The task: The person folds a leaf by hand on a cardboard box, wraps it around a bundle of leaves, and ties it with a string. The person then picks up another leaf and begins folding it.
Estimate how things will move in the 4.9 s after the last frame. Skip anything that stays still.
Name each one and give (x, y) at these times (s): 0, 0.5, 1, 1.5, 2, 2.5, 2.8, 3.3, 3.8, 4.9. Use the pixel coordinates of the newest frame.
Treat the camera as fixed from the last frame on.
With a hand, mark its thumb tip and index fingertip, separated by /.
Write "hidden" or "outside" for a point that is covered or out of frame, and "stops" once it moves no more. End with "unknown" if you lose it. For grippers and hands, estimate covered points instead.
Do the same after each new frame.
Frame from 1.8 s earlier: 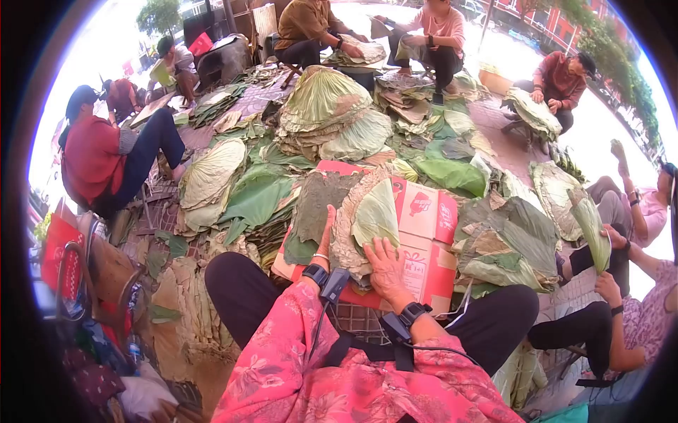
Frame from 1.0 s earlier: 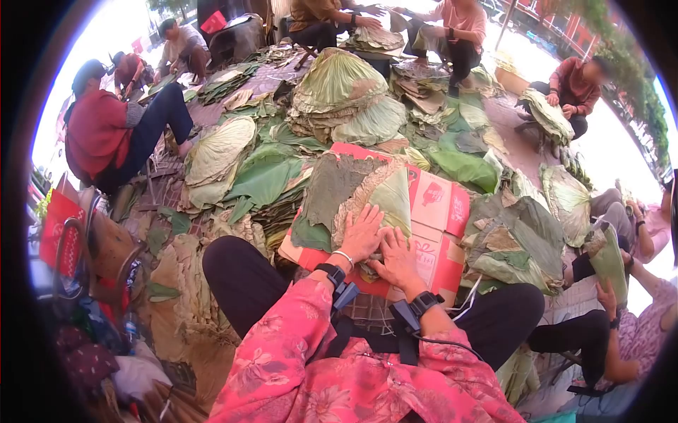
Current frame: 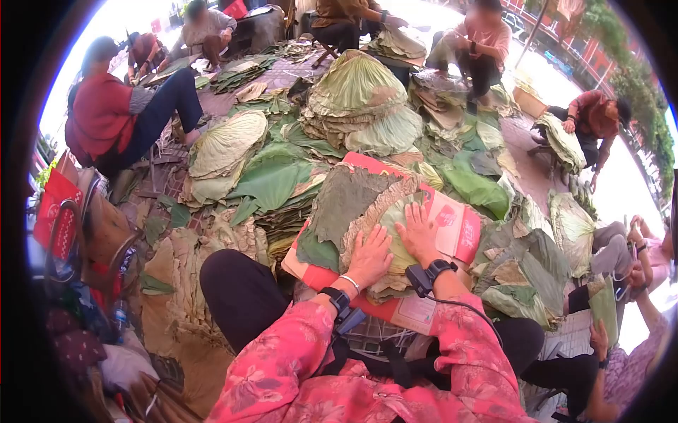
pale green folded lotus leaf bundle: (376, 224) (372, 223) (370, 232) (371, 229) (374, 226) (388, 226) stops
left hand: (390, 255)/(389, 236) (385, 250)/(388, 235) (315, 255)/(318, 255) (331, 240)/(330, 246) (320, 221)/(323, 219) (401, 260)/(387, 232) (402, 254)/(385, 229) (398, 261)/(387, 231) (359, 228)/(360, 212) (366, 225)/(368, 216)
right hand: (395, 223)/(409, 203) (380, 241)/(385, 224) (371, 248)/(381, 227) unknown

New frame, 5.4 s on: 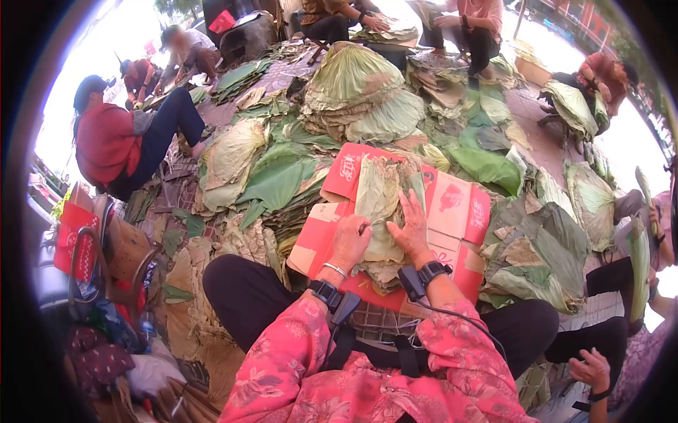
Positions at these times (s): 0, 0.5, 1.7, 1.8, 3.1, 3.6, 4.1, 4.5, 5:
pale green folded lotus leaf bundle: (388, 215) (389, 215) (372, 217) (371, 217) (376, 225) (374, 225) (375, 222) (349, 193) (323, 187)
white tying string: hidden hidden hidden hidden hidden hidden hidden (360, 275) (485, 206)
left hand: (368, 231)/(367, 227) (391, 239)/(385, 217) (357, 221)/(357, 203) (351, 219)/(348, 204) (370, 225)/(360, 220) (370, 227)/(359, 222) (369, 226)/(359, 219) (338, 194)/(343, 189) (312, 191)/(332, 187)
right hand: (389, 224)/(401, 193) (393, 218)/(398, 196) (345, 251)/(368, 225) (345, 251)/(365, 226) (384, 329)/(385, 323) (391, 319)/(394, 318) (362, 330)/(362, 329) (387, 277)/(387, 277) (483, 208)/(485, 208)

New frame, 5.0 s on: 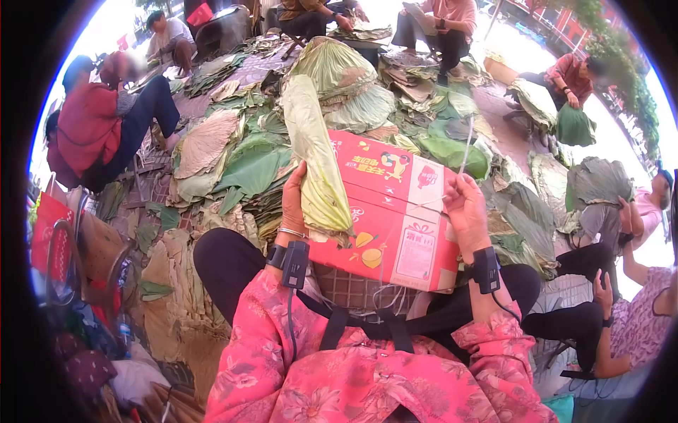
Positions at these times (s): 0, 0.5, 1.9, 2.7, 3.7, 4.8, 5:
pale green folded lotus leaf bundle: (316, 159) (367, 190) (373, 211) (375, 213) stops
white tying string: (462, 174) (445, 184) (368, 198) (360, 215) (376, 214) (386, 203) (385, 207)
left hand: (305, 163)/(324, 160) (355, 194)/(373, 196) (381, 212)/(383, 211) (372, 209)/(374, 203) (370, 213)/(365, 211) (381, 213)/(381, 212) (379, 214)/(383, 210)
right hand: (460, 177)/(462, 177) (440, 199)/(439, 198) (373, 196)/(375, 192) (381, 212)/(378, 205) (393, 217)/(400, 218) (395, 209)/(390, 197) (393, 214)/(392, 208)

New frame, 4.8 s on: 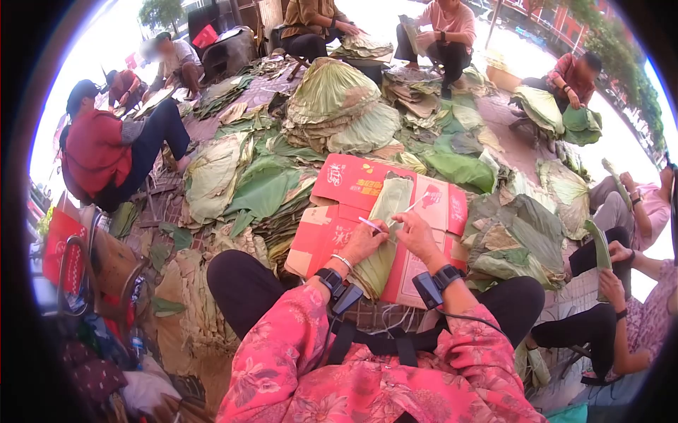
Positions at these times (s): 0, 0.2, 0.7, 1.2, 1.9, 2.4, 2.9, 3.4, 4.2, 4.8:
pale green folded lotus leaf bundle: (382, 233) (382, 233) (382, 233) (382, 233) (382, 233) (382, 233) (382, 233) (382, 233) (393, 224) (397, 215)
white tying string: (390, 224) (389, 228) (391, 234) (391, 234) (381, 231) (382, 233) (383, 234) (381, 237) (380, 222) (380, 222)
left hand: (385, 235)/(385, 234) (384, 235)/(387, 231) (390, 239)/(386, 235) (388, 237)/(387, 235) (385, 237)/(386, 234) (386, 235)/(385, 232) (382, 232)/(380, 230) (371, 234)/(366, 234) (377, 227)/(369, 207) (390, 252)/(379, 223)
right hand: (398, 230)/(394, 218) (397, 235)/(395, 229) (395, 237)/(398, 235) (394, 234)/(395, 236) (386, 242)/(389, 243) (386, 237)/(387, 235) (387, 234)/(386, 234) (401, 241)/(402, 241) (411, 210)/(422, 193) (384, 215)/(395, 196)

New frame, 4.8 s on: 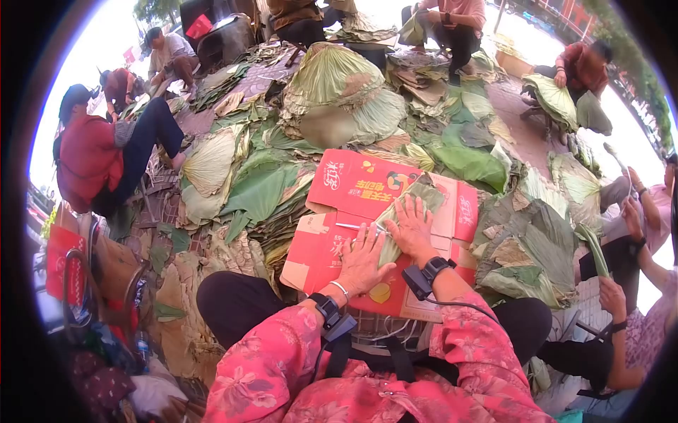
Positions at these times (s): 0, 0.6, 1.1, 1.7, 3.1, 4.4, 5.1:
pale green folded lotus leaf bundle: (400, 224) (396, 227) (396, 228) (391, 238) (398, 248) hidden (520, 399)
olive green and brown lotus leaf stack: hidden hidden hidden hidden hidden (526, 357) (548, 238)
left hand: (393, 265)/(381, 233) (392, 268)/(379, 236) (392, 266)/(379, 234) (369, 264)/(360, 241) (374, 256)/(366, 239) (391, 270)/(394, 266) (389, 271)/(391, 266)
right hand: (387, 223)/(399, 201) (395, 206)/(408, 186) (384, 213)/(396, 190) (373, 224)/(383, 204) (395, 253)/(418, 237) (519, 364)/(532, 363) (583, 270)/(589, 263)

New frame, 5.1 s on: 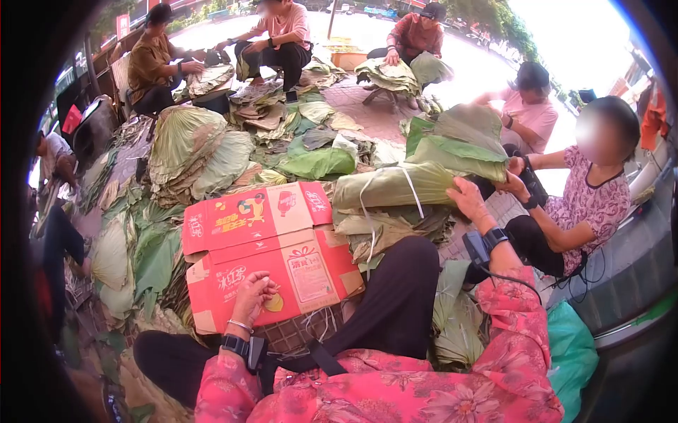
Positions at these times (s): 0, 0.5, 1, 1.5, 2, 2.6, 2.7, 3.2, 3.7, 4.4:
olive green and brown lotus leaf stack: (397, 186) (415, 157) (265, 197) (251, 242) (255, 240) (260, 239) (260, 239) (265, 245) (262, 242) (251, 242)
left hand: (266, 279)/(268, 275) (268, 279)/(270, 275) (239, 272)/(242, 265) (235, 272)/(216, 268) (243, 269)/(244, 267) (270, 282)/(256, 268) (275, 288)/(259, 269) (266, 276)/(265, 268) (274, 285)/(268, 270) (236, 269)/(237, 267)
right hand: (448, 193)/(453, 184) (442, 106)/(451, 106) (263, 260)/(256, 252) (259, 296)/(255, 284) (253, 298)/(250, 286) (312, 234)/(315, 231) (315, 233)/(318, 229) (323, 250)/(334, 247) (326, 241)/(329, 240) (298, 246)/(297, 242)

